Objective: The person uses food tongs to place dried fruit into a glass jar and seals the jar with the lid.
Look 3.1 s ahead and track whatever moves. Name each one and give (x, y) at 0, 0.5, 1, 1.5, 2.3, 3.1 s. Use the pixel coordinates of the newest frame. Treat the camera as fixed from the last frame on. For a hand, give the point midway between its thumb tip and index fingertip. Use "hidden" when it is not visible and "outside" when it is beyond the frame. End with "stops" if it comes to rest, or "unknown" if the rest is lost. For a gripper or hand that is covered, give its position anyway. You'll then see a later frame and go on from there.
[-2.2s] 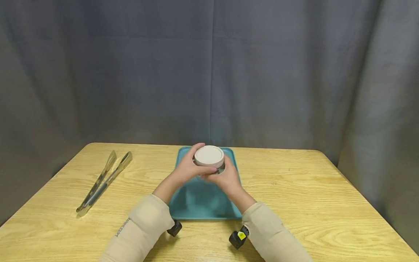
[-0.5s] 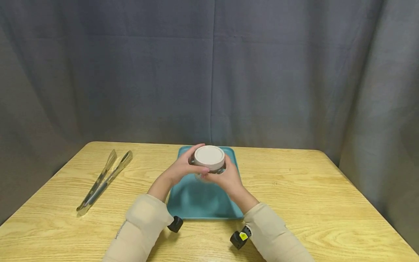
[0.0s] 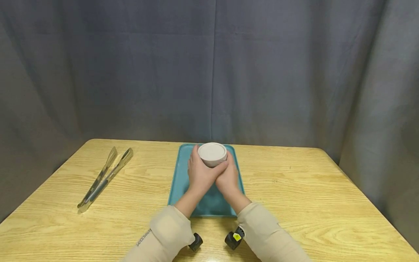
clear glass jar: (209, 172) (209, 174) (209, 176) (214, 170) (215, 171) (237, 167)
round white jar lid: (212, 154) (213, 154) (211, 160) (215, 154) (214, 156) (241, 154)
left hand: (213, 150) (216, 151) (214, 157) (213, 152) (218, 154) (195, 135)
right hand: (217, 156) (215, 159) (211, 164) (215, 159) (214, 161) (240, 158)

